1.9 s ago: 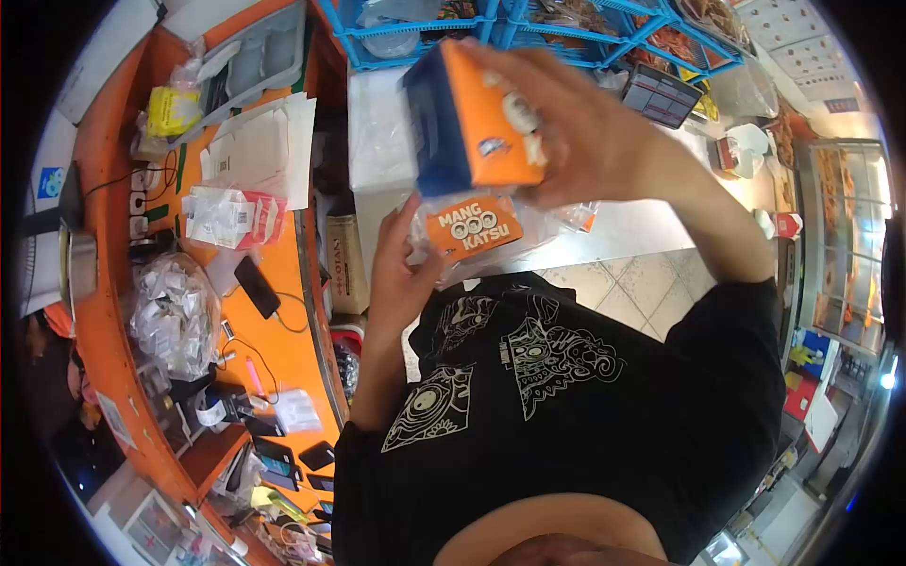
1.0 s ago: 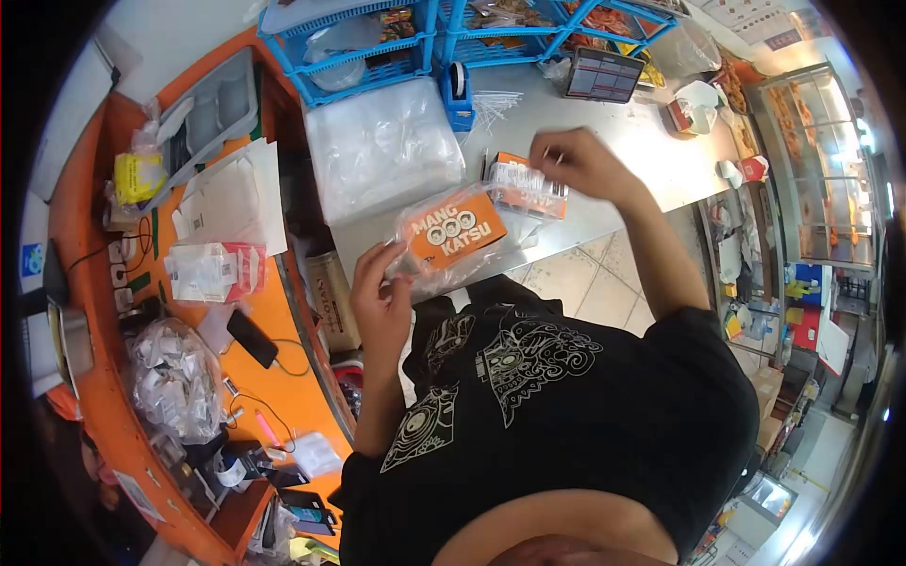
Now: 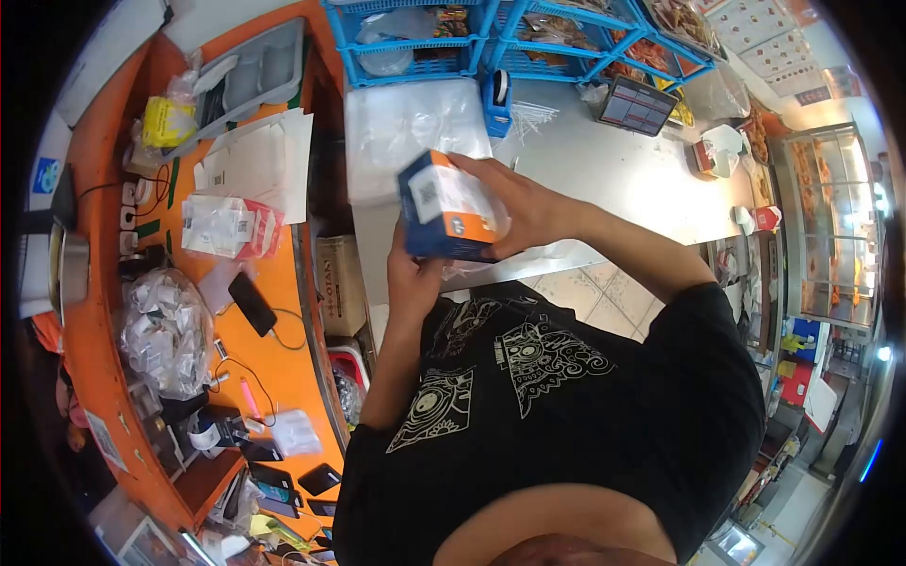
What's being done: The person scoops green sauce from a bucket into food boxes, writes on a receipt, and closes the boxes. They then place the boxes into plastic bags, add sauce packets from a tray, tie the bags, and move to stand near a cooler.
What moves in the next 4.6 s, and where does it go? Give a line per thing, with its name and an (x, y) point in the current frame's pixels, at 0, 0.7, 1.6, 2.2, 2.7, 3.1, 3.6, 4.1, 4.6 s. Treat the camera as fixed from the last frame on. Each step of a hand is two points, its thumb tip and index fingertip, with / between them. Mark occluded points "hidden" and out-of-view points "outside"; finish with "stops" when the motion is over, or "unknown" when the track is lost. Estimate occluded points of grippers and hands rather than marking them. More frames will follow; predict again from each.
orange and navy food box with receipt: (450, 208) (491, 220) (502, 210) (485, 208) (538, 165) (568, 151) (559, 229) (587, 191) (590, 189)
orange and navy Mang Katsu box: hidden hidden hidden hidden (557, 193) (589, 179) hidden hidden hidden
orange and navy Mang Katsu box: hidden hidden hidden hidden (591, 210) (612, 195) hidden hidden hidden
clear plastic bag: (467, 259) (482, 227) (512, 216) (494, 216) (555, 177) (582, 170) (567, 226) (599, 193) (602, 193)
white twist tie: hidden hidden hidden hidden hidden hidden hidden (542, 103) (625, 176)
left hand: (444, 252)/(425, 208) (419, 244)/(437, 224) (510, 248)/(514, 223) (483, 263)/(504, 253) (563, 82)/(555, 110) (652, 146)/(643, 142) (557, 207)/(545, 208) (616, 204)/(620, 189) (612, 216)/(617, 198)
right hand: (489, 254)/(457, 153) (555, 200)/(553, 179) (461, 236)/(483, 196) (446, 257)/(440, 230) (546, 256)/(577, 190) (550, 220)/(539, 236) (527, 121)/(526, 112) (548, 114)/(548, 112) (630, 179)/(626, 174)

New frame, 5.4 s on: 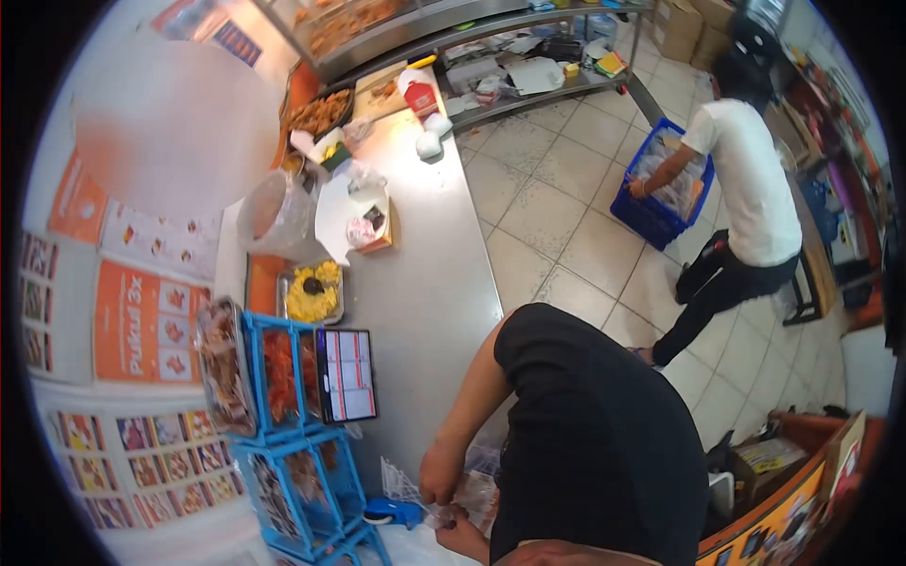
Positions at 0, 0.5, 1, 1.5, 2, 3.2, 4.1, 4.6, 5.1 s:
orange and navy food box with receipt: (476, 498) (476, 498) (476, 498) (476, 498) (476, 498) (463, 511) outside hidden hidden
orange and navy Mang Katsu box: hidden hidden hidden hidden hidden (441, 501) outside hidden hidden
clear plastic bag: (471, 495) (460, 494) (461, 505) (462, 507) (461, 509) (458, 508) outside hidden hidden
left hand: (456, 508)/(452, 506) (443, 504)/(444, 502) (456, 503)/(454, 497) (458, 503)/(453, 497) (455, 501)/(452, 495) (478, 507)/(458, 507) outside (495, 518)/(499, 514) (729, 291)/(725, 301)
right hand: (457, 497)/(449, 496) (457, 499)/(456, 493) (458, 501)/(447, 514) (451, 492)/(441, 506) (465, 498)/(453, 513) (400, 410)/(374, 400) (434, 388)/(414, 373) (634, 391)/(636, 386) (706, 312)/(698, 317)

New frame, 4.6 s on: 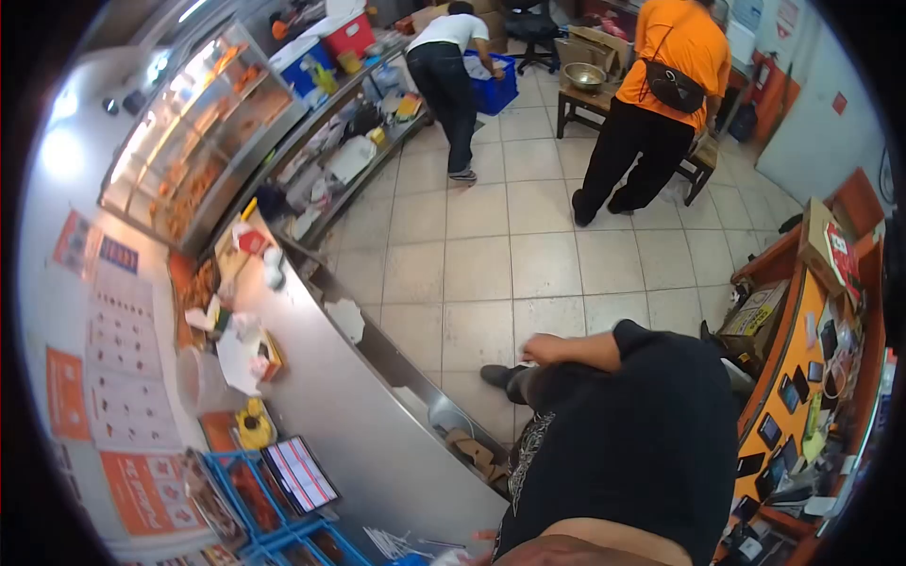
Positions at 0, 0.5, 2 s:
left hand: (457, 531)/(462, 527) (501, 235)/(510, 244) outside
right hand: (527, 365)/(529, 359) (558, 256)/(554, 265) (403, 22)/(405, 30)

